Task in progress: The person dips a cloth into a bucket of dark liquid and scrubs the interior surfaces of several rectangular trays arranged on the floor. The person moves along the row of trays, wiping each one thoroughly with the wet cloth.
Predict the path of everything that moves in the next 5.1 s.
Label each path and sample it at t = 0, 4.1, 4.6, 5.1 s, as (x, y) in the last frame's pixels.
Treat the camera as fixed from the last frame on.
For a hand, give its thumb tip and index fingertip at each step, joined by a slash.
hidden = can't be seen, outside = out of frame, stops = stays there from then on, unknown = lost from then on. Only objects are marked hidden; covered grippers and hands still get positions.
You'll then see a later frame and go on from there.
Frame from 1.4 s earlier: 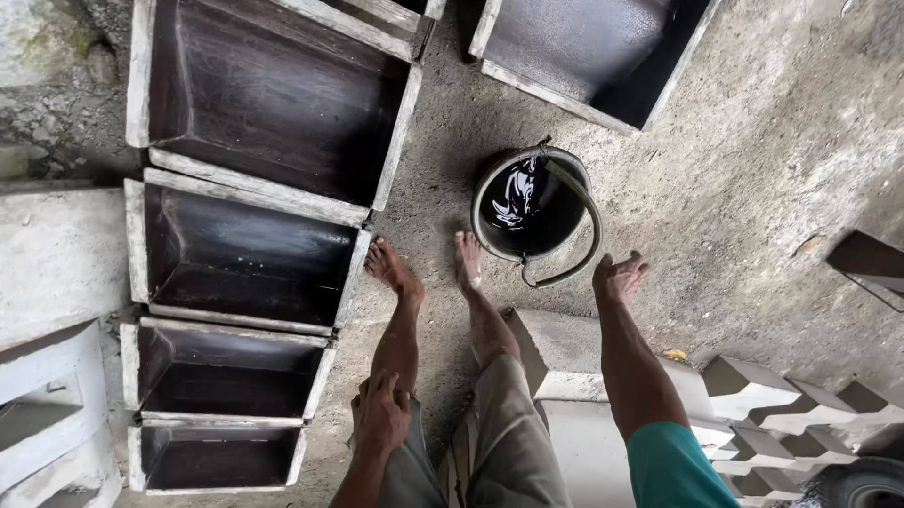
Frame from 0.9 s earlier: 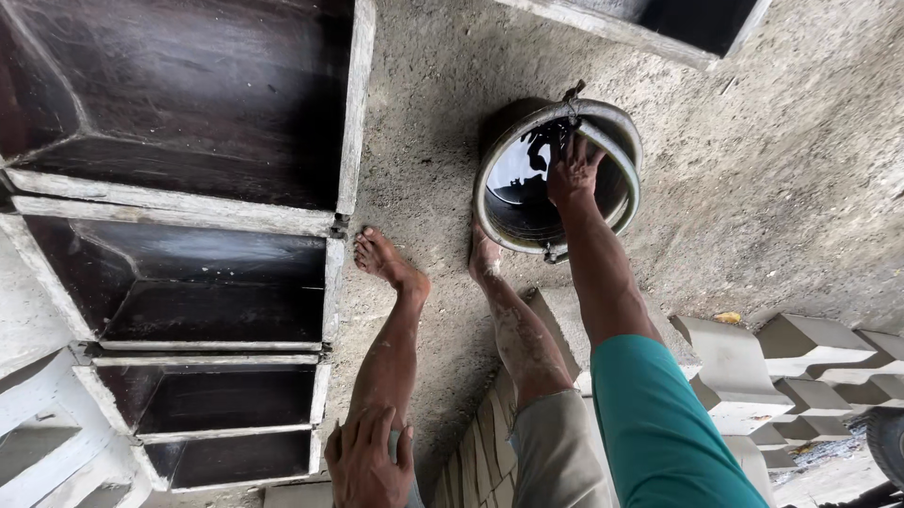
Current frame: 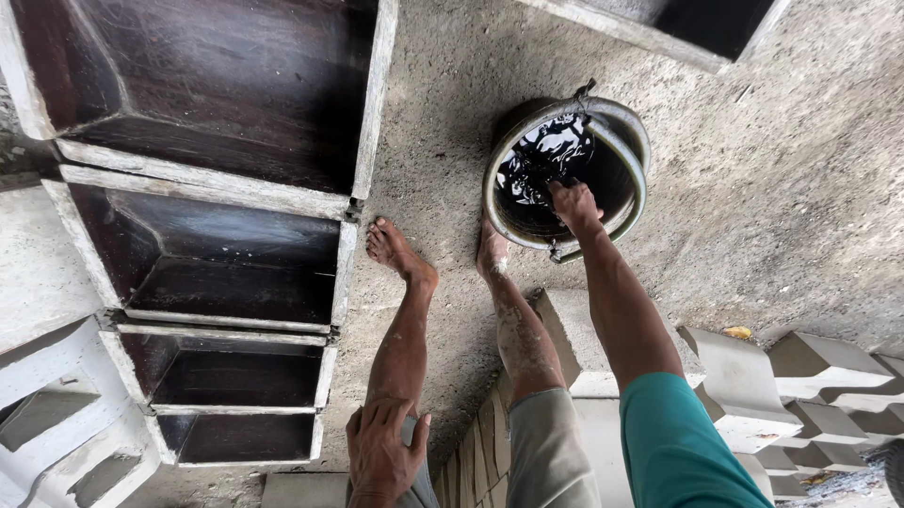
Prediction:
dark wet cloth: (565, 188) outside (67, 145) (125, 165)
right hand: (551, 190)/(549, 206) outside outside/(23, 63) (58, 176)/(98, 76)

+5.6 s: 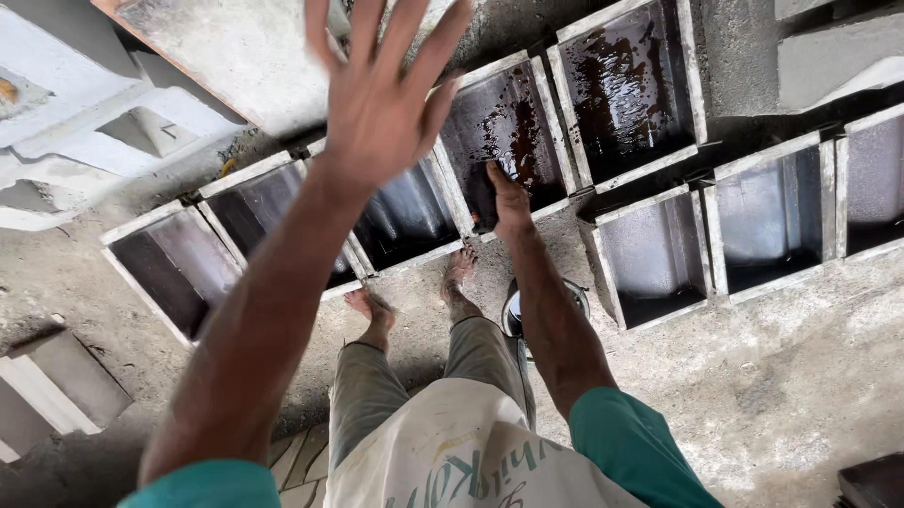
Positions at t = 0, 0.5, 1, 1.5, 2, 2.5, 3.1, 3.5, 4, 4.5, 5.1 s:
dark wet cloth: (483, 195) (434, 241) (418, 238) (407, 256) (362, 259) (270, 252) (265, 252) (244, 262) (270, 258) (188, 311) (200, 326)
left hand: (410, 40)/outside (260, 484)/(259, 476) (255, 473)/(253, 459) (226, 477)/(228, 464) (267, 492)/(273, 476) (206, 495)/(214, 479) outside/(170, 495) outside/(146, 496) (173, 498)/(182, 483) (163, 493)/(164, 480) (123, 418)/(137, 413)
right hand: (492, 171)/(485, 194) (428, 238)/(450, 226) (414, 237)/(429, 224) (403, 251)/(411, 243) (357, 244)/(363, 249) (261, 251)/(275, 225) (263, 260)/(264, 243) (232, 257)/(244, 248) (264, 259)/(274, 247) (168, 314)/(179, 297) (177, 325)/(207, 312)

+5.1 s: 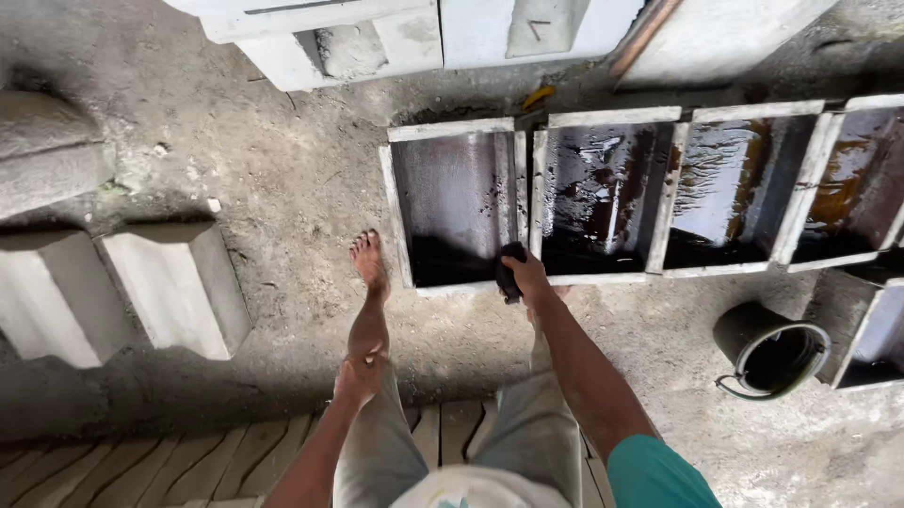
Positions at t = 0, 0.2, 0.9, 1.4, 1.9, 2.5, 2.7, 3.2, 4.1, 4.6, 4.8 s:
dark wet cloth: (510, 271) (486, 201) (491, 156) (437, 207) (426, 185) (419, 202) (431, 214) (448, 152) (402, 160) (401, 167) (418, 248)
left hand: (383, 357)/(382, 353) (397, 312)/(394, 303) (429, 272)/(399, 262) (430, 263)/(407, 262) (377, 232)/(371, 231) (426, 256)/(407, 256) (428, 258)/(406, 256) (424, 256)/(404, 257) (384, 238)/(368, 236) (392, 263)/(397, 264) (391, 259)/(397, 262)
right hand: (497, 264)/(514, 255) (478, 212)/(484, 201) (496, 197)/(481, 163) (433, 232)/(428, 223) (417, 203)/(413, 200) (456, 175)/(452, 164) (429, 251)/(414, 232) (431, 166)/(431, 158) (400, 161)/(400, 151) (401, 174)/(405, 165) (412, 253)/(419, 250)

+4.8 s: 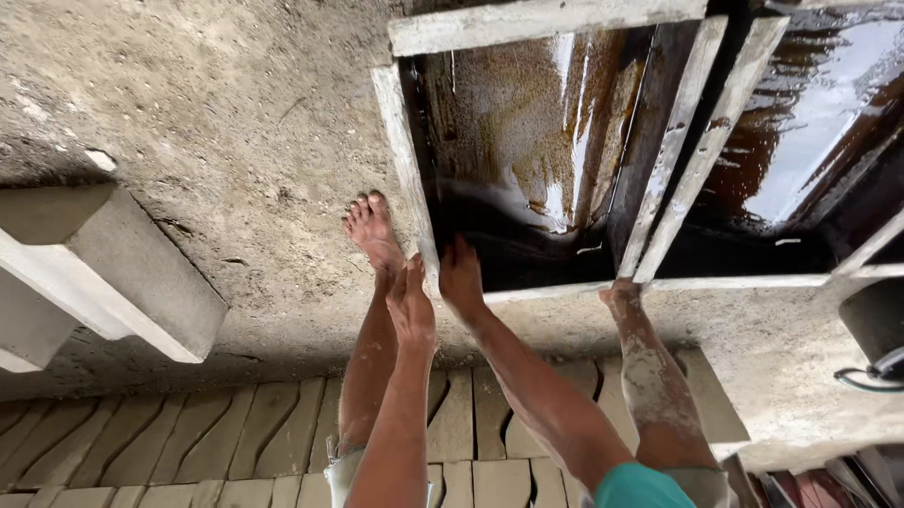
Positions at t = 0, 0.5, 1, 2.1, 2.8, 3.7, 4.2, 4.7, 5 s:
dark wet cloth: (455, 240) (454, 224) (448, 206) (512, 269) (461, 283) (482, 220) (476, 218) (600, 224) (601, 231)
left hand: (412, 270)/(420, 263) (409, 280)/(421, 268) (405, 275)/(418, 265) (402, 282)/(414, 270) (400, 275)/(417, 263) (415, 271)/(420, 265) (421, 275)/(421, 264) (434, 271)/(426, 264) (440, 276)/(429, 264)
right hand: (445, 249)/(455, 234) (442, 243)/(443, 220) (439, 202)/(440, 193) (496, 292)/(480, 285) (460, 303)/(457, 292) (468, 258)/(468, 261) (454, 253)/(450, 247) (583, 263)/(583, 263) (592, 275)/(585, 265)

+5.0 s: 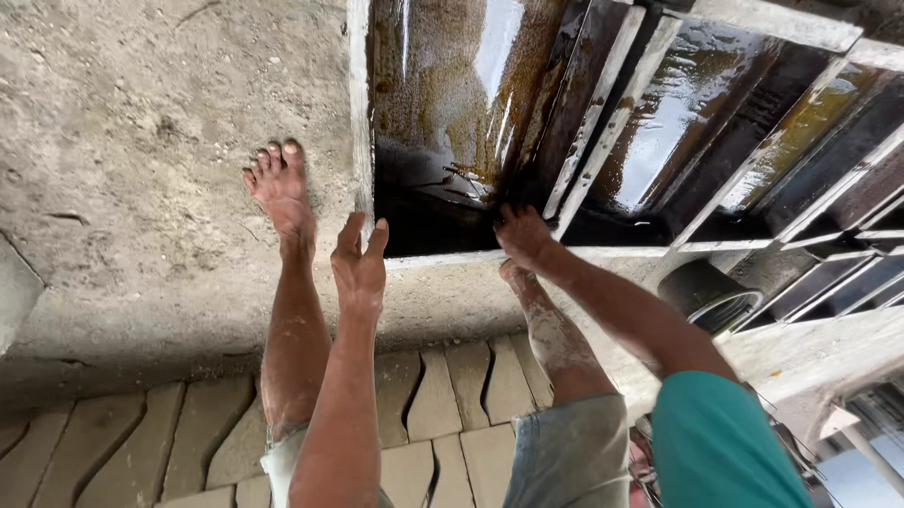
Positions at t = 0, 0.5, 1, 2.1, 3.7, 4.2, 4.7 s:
dark wet cloth: (518, 206) (577, 60) (591, 35) (421, 188) (461, 118) (395, 39) (439, 19)
right hand: (507, 249)/(500, 240) (557, 117)/(558, 86) (564, 103)/(579, 87) (426, 234)/(413, 224) (465, 161)/(446, 133) (389, 7)/(379, 2) (459, 31)/(444, 20)

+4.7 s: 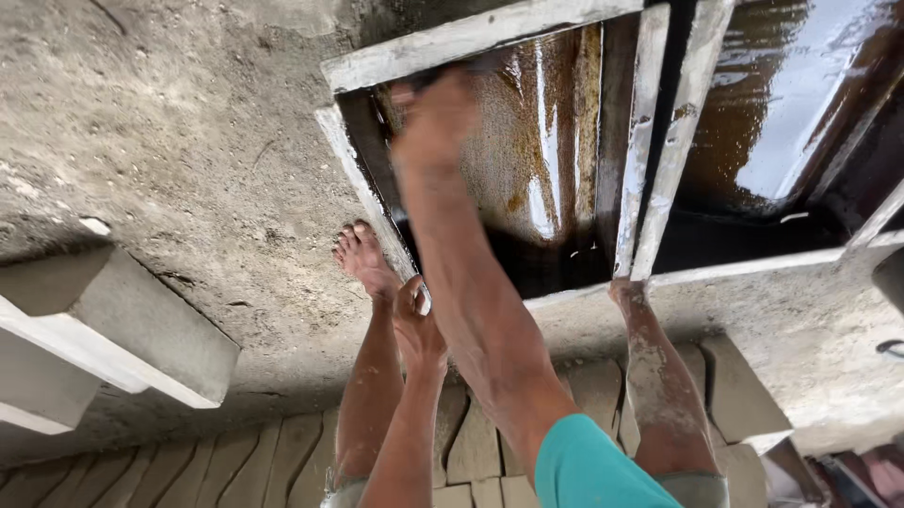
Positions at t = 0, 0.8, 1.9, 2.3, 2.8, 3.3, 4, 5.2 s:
dark wet cloth: (435, 80) (576, 36) (459, 213) (501, 143) (589, 252) (627, 174) (629, 172) (672, 215)
left hand: (441, 294)/(421, 280) (439, 297)/(418, 283) (437, 301)/(417, 289) (435, 300)/(417, 288) (460, 294)/(426, 279) unknown
right hand: (460, 82)/(439, 81) (567, 55)/(599, 38) (455, 250)/(450, 248) (506, 191)/(495, 176) (606, 269)/(597, 249) (634, 211)/(612, 204) (636, 205)/(617, 184) (661, 213)/(654, 199)

